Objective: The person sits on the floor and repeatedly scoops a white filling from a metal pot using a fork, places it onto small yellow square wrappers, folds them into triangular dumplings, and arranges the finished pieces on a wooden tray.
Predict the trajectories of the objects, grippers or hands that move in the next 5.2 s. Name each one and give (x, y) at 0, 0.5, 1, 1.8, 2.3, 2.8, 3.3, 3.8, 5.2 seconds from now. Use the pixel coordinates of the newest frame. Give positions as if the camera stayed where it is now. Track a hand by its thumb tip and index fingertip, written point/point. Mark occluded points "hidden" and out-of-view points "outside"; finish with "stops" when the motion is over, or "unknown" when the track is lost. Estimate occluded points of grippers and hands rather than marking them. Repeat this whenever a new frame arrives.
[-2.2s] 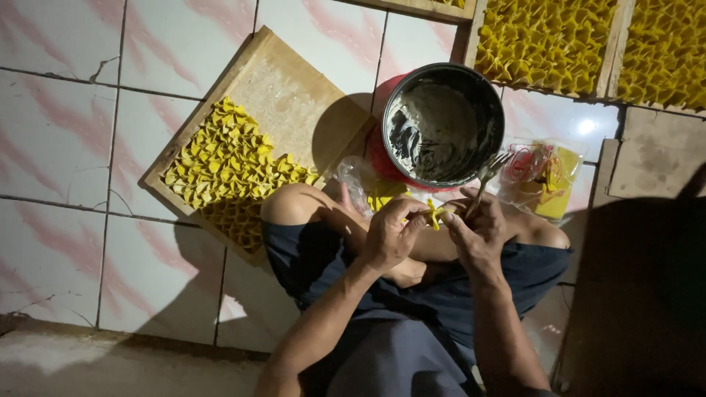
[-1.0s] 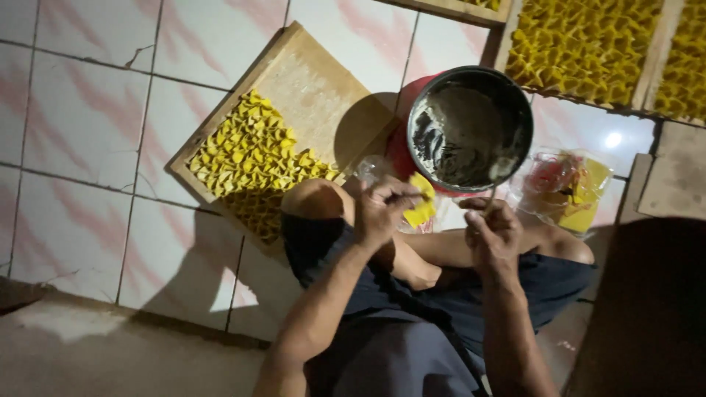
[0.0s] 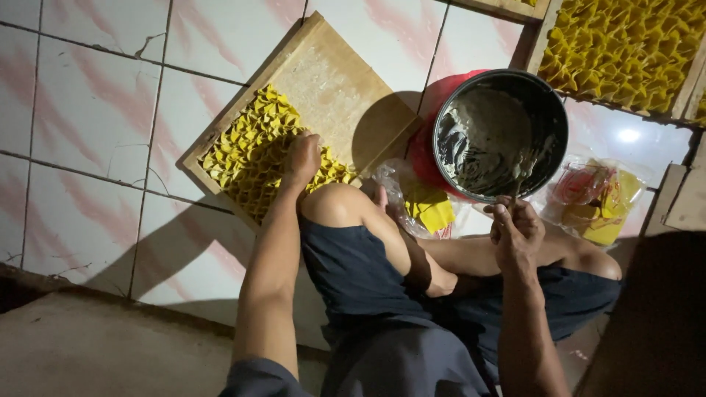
metal fork: (516, 192) (521, 196) (537, 206) (543, 211) (545, 205) (537, 182) hidden hidden (491, 205)
yellow wrapper dumpling: hidden hidden hidden (441, 213) (446, 220) (451, 236) (443, 233) (443, 231) (474, 189)
left hand: (317, 148)/(320, 145) (340, 140)/(340, 126) (433, 212)/(428, 209) (435, 214)/(430, 211) (443, 228)/(438, 230) (458, 235)/(457, 231) (443, 222)/(444, 229) (445, 220)/(444, 228) (454, 169)/(457, 167)
right hand: (500, 204)/(502, 201) (503, 208)/(505, 205) (517, 221)/(518, 216) (522, 229)/(522, 224) (541, 224)/(528, 217) (553, 189)/(544, 187) (537, 161)/(540, 164) (524, 176)/(528, 180) (492, 229)/(499, 215)

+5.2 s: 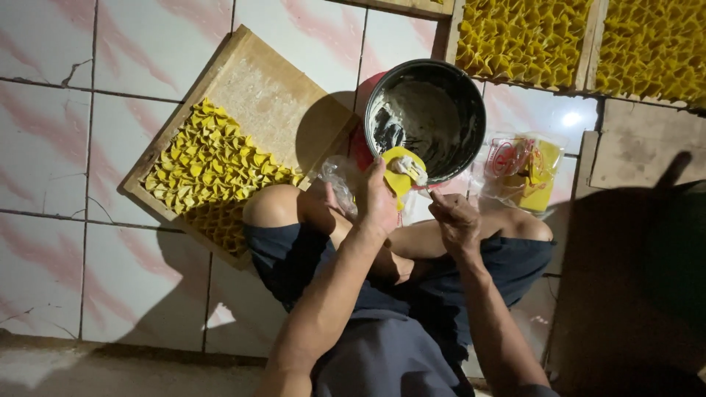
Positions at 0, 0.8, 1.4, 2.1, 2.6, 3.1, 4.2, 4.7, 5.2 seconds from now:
metal fork: (424, 184) (429, 191) (449, 190) (466, 196) (479, 203) (470, 208) (460, 209) (453, 186) (449, 180)
yellow wrapper dumpling: (403, 170) (383, 167) (385, 181) (410, 213) (425, 209) (428, 216) (423, 222) stops
left hand: (380, 153)/(386, 152) (370, 157)/(372, 154) (369, 167)/(371, 166) (415, 201)/(417, 206) (416, 220)/(417, 205) (420, 216)/(422, 215) (415, 219)/(415, 224) (406, 220)/(409, 212) (405, 223)/(420, 211)
right hand: (430, 207)/(432, 193) (445, 217)/(441, 206) (442, 212)/(443, 206) (424, 212)/(430, 205) (435, 212)/(444, 199) (426, 221)/(434, 209) (428, 224)/(444, 206) (424, 220)/(440, 201) (427, 215)/(439, 195)

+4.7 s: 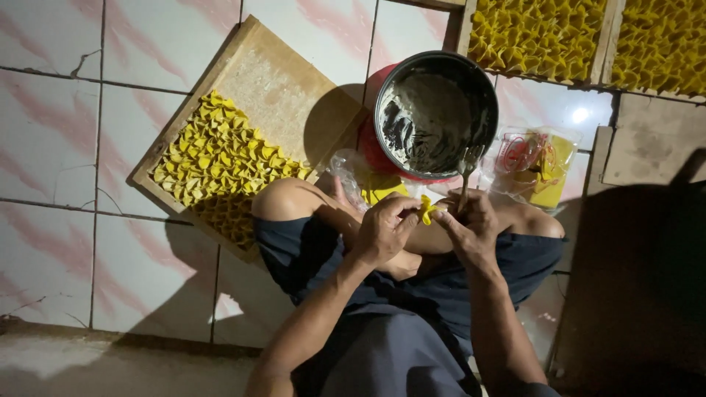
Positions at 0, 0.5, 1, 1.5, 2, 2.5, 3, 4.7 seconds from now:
metal fork: (466, 179) (462, 172) (456, 181) (460, 173) (429, 164) (407, 142) (407, 138) (476, 170)
yellow wrapper dumpling: (427, 210) (429, 214) (421, 202) (377, 184) (254, 118) (225, 80) (223, 87) (226, 88)
left hand: (417, 212)/(420, 204) (416, 215)/(432, 203) (416, 212)/(416, 198) (382, 189)/(379, 185) (258, 123)/(260, 119) (226, 85)/(231, 84) (218, 98)/(223, 88) (397, 192)/(397, 195)
right hand: (435, 213)/(452, 193) (438, 208)/(451, 187) (422, 210)/(431, 205) (440, 194)/(440, 199) (430, 180)/(422, 183) (410, 157)/(404, 166) (408, 157)/(402, 162) (470, 193)/(458, 189)

